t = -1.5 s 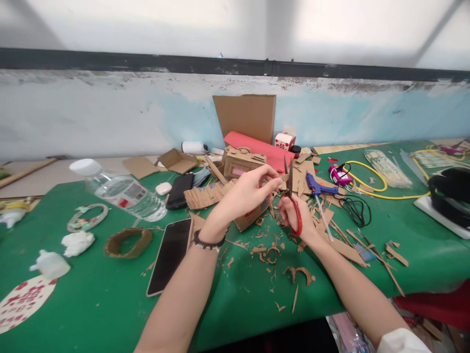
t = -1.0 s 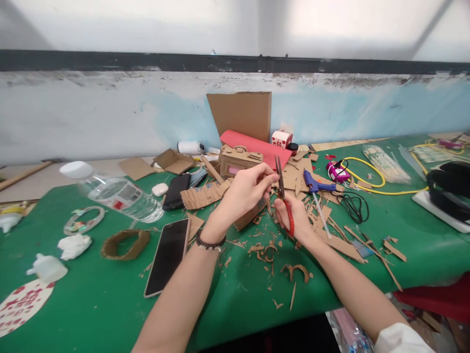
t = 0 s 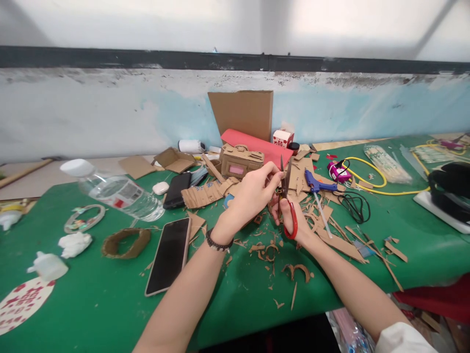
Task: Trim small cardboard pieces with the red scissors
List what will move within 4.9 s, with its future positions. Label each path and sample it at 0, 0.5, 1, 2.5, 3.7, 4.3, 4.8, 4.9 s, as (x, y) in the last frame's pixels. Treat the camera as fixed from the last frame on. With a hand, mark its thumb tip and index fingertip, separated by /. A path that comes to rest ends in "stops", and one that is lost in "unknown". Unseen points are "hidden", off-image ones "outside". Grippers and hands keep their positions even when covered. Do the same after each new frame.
right hand: (280, 197)/(274, 215) (276, 198)/(274, 208) (278, 196)/(277, 204) (277, 198)/(277, 202) (274, 200)/(276, 204) (275, 199)/(279, 206) (273, 200)/(275, 208) (274, 199)/(275, 208)

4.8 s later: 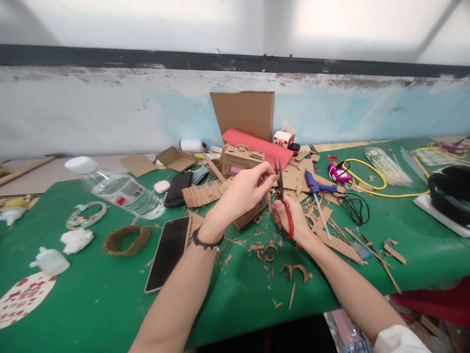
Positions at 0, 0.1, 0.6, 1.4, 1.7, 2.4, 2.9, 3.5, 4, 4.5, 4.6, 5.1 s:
left hand: (277, 176)/(274, 184) (278, 177)/(274, 183) (277, 174)/(274, 181) (282, 177)/(279, 181) (287, 179)/(281, 184) (281, 178)/(279, 184) (278, 182)/(275, 188) (285, 178)/(284, 182) (275, 181)/(273, 187) (286, 179)/(285, 184) (284, 179)/(283, 183) (279, 180)/(276, 185)

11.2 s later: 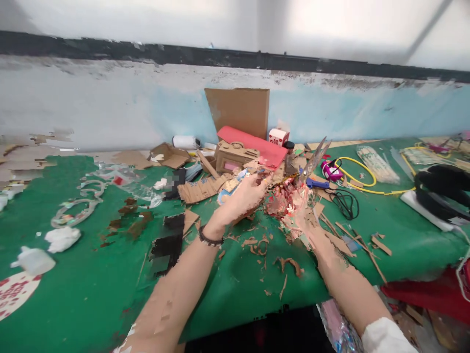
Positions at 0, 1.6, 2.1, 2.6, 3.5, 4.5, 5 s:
red-handled scissors: hidden hidden hidden hidden (301, 171) (280, 195) (284, 192)
small brown cardboard piece: (275, 176) (195, 214) (194, 214) (192, 214) (262, 243) (264, 189) (280, 174)
left hand: (284, 183)/(282, 190) (195, 212)/(194, 207) (205, 213)/(205, 209) (208, 224)/(210, 216) (271, 236)/(270, 237) (262, 193)/(260, 196) (284, 176)/(278, 179)

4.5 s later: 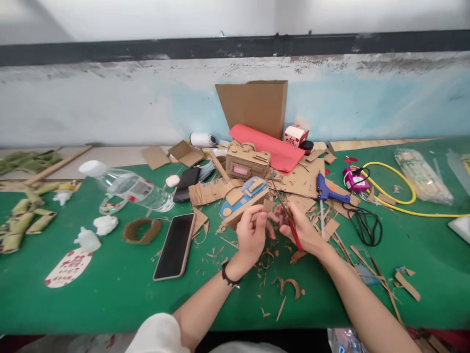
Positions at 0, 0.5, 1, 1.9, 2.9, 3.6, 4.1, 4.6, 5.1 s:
red-handled scissors: (286, 213) (292, 208) (289, 212) (288, 214) (288, 217) (289, 211) (291, 210) (289, 226) (285, 232)
small brown cardboard piece: (268, 206) (287, 191) (278, 199) (278, 199) (279, 200) (281, 197) (283, 197) (262, 232) (254, 239)
left hand: (265, 211)/(264, 211) (291, 194)/(285, 197) (278, 200)/(276, 208) (278, 199)/(277, 205) (276, 200)/(277, 204) (279, 199)/(278, 202) (284, 198)/(281, 205) (267, 227)/(266, 233) (257, 238)/(256, 245)
right hand: (279, 227)/(278, 214) (287, 217)/(285, 218) (279, 224)/(281, 220) (280, 228)/(278, 221) (282, 228)/(276, 220) (279, 219)/(278, 219) (281, 219)/(284, 222) (277, 235)/(291, 227) (289, 235)/(293, 232)

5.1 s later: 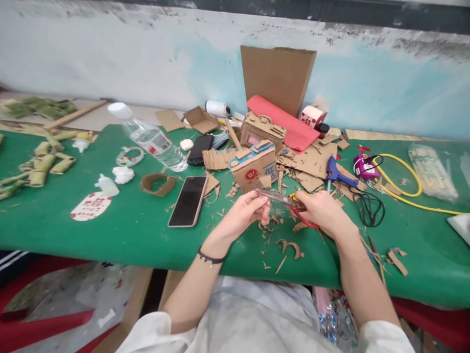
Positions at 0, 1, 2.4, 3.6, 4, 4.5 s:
red-handled scissors: (292, 203) (314, 177) (308, 180) (310, 177) stops
small brown cardboard piece: (266, 199) (279, 177) (311, 157) (311, 158) (303, 160) (305, 161)
left hand: (270, 197)/(266, 206) (282, 193)/(286, 190) (312, 159)/(308, 156) (315, 159)/(309, 158) (308, 160)/(306, 162) (309, 160)/(307, 163)
right hand: (295, 205)/(299, 204) (309, 179)/(316, 185) (300, 179)/(292, 185) (305, 177)/(296, 186) (295, 182)/(298, 189) (299, 180)/(298, 187)

